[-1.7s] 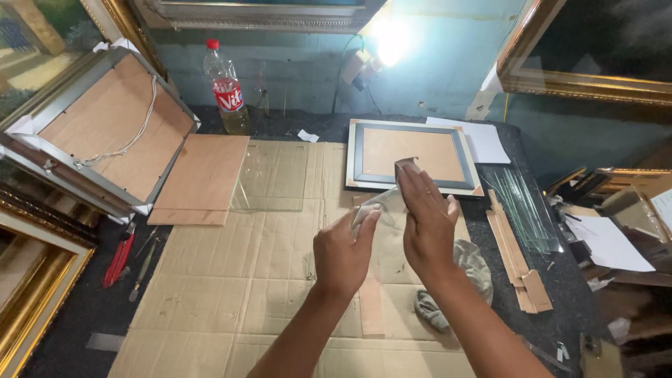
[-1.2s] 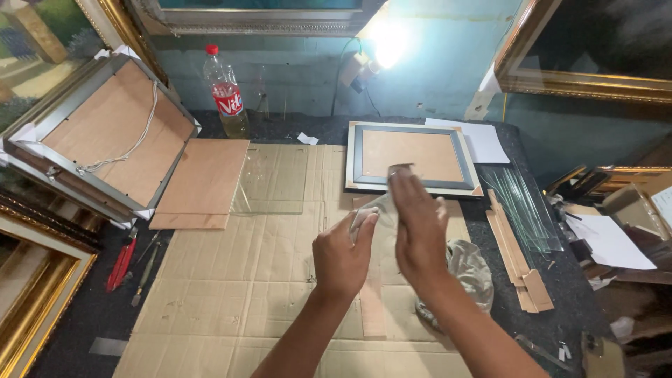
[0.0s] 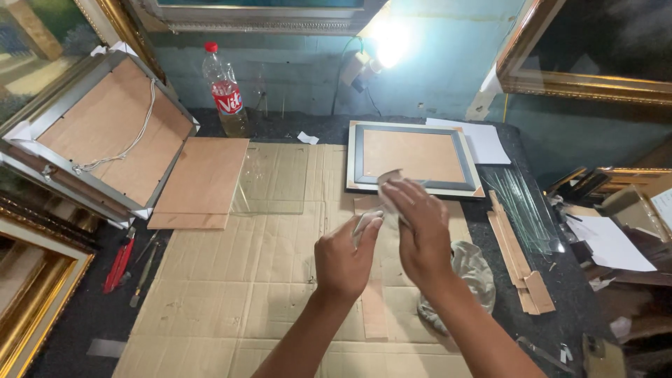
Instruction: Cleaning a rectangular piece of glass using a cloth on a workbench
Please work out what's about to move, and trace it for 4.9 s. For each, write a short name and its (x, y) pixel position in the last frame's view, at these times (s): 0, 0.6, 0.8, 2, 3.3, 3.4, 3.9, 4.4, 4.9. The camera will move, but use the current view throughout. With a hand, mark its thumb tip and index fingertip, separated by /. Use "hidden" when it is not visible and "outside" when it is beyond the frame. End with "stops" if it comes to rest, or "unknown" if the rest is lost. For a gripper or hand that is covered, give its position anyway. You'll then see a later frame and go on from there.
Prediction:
small piece of brown sandpaper: (390, 180) (389, 188) (403, 180) (364, 194) (380, 186) (401, 175) (416, 170) (385, 183) (406, 174)
left hand: (381, 218)/(377, 227) (382, 226)/(380, 232) (387, 225)/(385, 231) (372, 228)/(370, 236) (371, 226)/(369, 233) (375, 220)/(372, 232) stops
right hand: (405, 216)/(384, 188) (407, 225)/(383, 201) (420, 214)/(397, 188) (378, 235)/(350, 211) (384, 234)/(364, 205) (403, 215)/(389, 183) (410, 205)/(406, 171) (383, 232)/(372, 200) (404, 217)/(396, 183)

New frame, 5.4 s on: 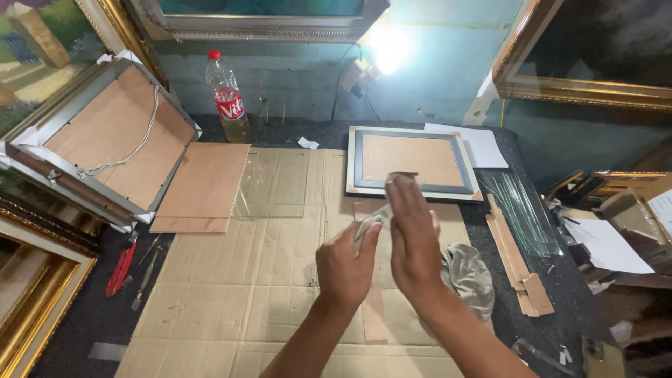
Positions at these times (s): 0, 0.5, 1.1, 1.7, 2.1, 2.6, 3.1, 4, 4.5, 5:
small piece of brown sandpaper: (402, 177) (385, 180) (427, 173) (416, 178) (412, 182) (374, 198) (398, 183) (384, 195) (405, 184) (381, 196)
right hand: (396, 221)/(388, 184) (386, 227)/(371, 195) (434, 197)/(426, 161) (419, 208)/(404, 181) (412, 217)/(394, 187) (384, 249)/(356, 217) (399, 224)/(378, 191) (392, 227)/(370, 198) (402, 215)/(384, 185) (384, 233)/(362, 209)

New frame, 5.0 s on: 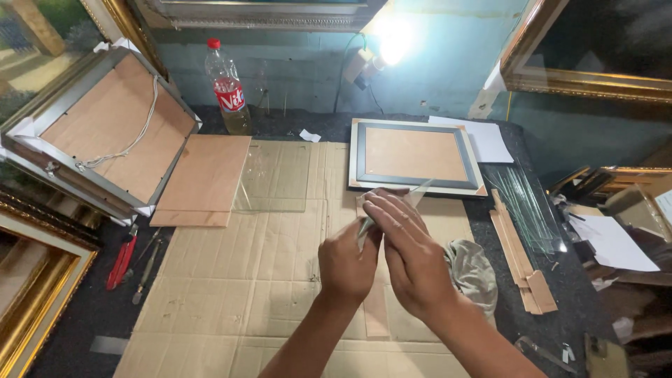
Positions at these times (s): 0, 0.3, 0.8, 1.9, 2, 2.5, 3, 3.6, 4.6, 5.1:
small piece of brown sandpaper: (386, 193) (381, 195) (401, 182) (404, 174) (386, 185) (421, 170) (415, 172) (418, 170) (377, 195) (392, 186)
left hand: (375, 227)/(374, 232) (380, 225)/(378, 234) (381, 222)/(377, 232) (379, 221)/(374, 231) (380, 226)/(377, 230) (388, 219)/(385, 225) (385, 216)/(380, 227) (383, 221)/(376, 232) (381, 228)/(378, 235) (385, 222)/(383, 232)
right hand: (390, 231)/(367, 207) (389, 232)/(369, 203) (406, 220)/(392, 184) (397, 223)/(391, 184) (381, 239)/(372, 199) (413, 210)/(414, 175) (409, 215)/(405, 177) (415, 206)/(416, 169) (386, 239)/(363, 208) (408, 220)/(382, 192)

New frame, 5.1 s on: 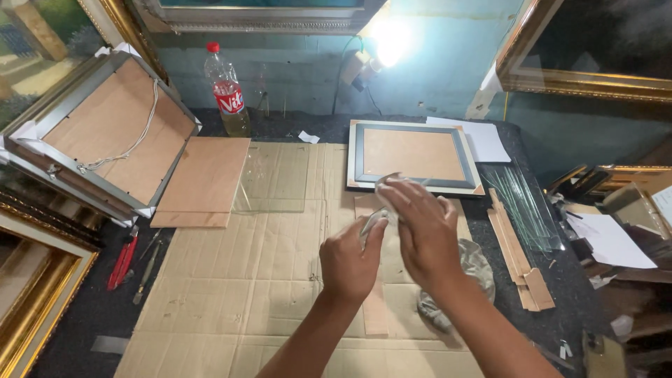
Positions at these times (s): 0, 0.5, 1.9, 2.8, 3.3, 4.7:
clear rectangular glass pane: (390, 236) (390, 234) (388, 237) (387, 237) (385, 237) (329, 246)
small piece of brown sandpaper: (388, 183) (412, 168) (366, 192) (398, 175) (381, 183) (442, 233)
left hand: (381, 219)/(379, 229) (378, 216)/(374, 227) (382, 231)/(377, 236) (375, 220)/(372, 227) (376, 219)/(373, 227) (313, 220)/(314, 224)
right hand: (404, 217)/(378, 189) (422, 205)/(403, 171) (389, 238)/(354, 203) (415, 212)/(389, 179) (395, 223)/(368, 190) (447, 249)/(447, 228)

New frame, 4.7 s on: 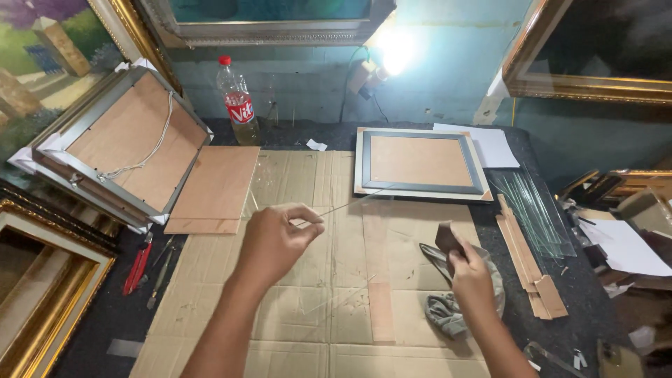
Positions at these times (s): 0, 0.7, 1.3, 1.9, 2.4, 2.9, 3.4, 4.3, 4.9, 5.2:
clear rectangular glass pane: (336, 252) (364, 244) (347, 252) (345, 260) (341, 261) (333, 257) (330, 257) (330, 252) (335, 256) (332, 261)
small piece of brown sandpaper: (448, 239) (456, 266) (419, 217) (362, 204) (309, 217) (338, 202) (347, 202) (334, 204) (355, 202) (375, 202)
left hand: (320, 227)/(321, 231) (370, 202)/(373, 210) (326, 233)/(335, 216) (324, 241)/(334, 229) (319, 244)/(323, 240) (315, 230)/(321, 222) (311, 232)/(315, 225) (313, 209)/(318, 220) (312, 217)/(324, 228) (308, 224)/(322, 234)
right hand: (454, 255)/(454, 235) (464, 283)/(460, 262) (422, 246)/(413, 209) (377, 240)/(356, 204) (323, 253)/(299, 223) (351, 242)/(328, 203) (356, 240)/(338, 201) (347, 246)/(328, 207) (369, 244)/(350, 201) (385, 242)/(369, 199)

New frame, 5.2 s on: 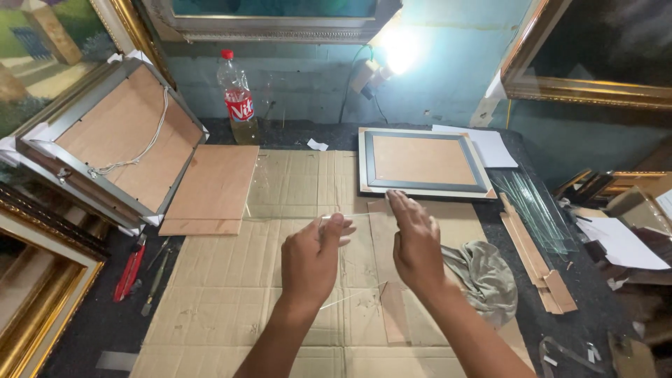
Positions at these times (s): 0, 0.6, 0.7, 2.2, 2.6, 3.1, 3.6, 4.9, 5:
small piece of brown sandpaper: (394, 196) (382, 197) (349, 198) (349, 188) (386, 192) (398, 191) (417, 191) (371, 197) (354, 200)
left hand: (340, 213)/(349, 225) (346, 216)/(351, 211) (346, 218)/(349, 215) (368, 239)/(363, 249) (352, 214)/(353, 215) (355, 212)/(358, 220) (354, 208)/(357, 223) (357, 219)/(357, 216) (354, 225)/(352, 220)
right hand: (404, 237)/(389, 192) (394, 230)/(375, 195) (373, 230)/(338, 194) (373, 224)/(336, 198) (404, 230)/(385, 193) (408, 233)/(398, 190) (423, 230)/(415, 188) (392, 229)/(363, 195) (381, 236)/(351, 200)

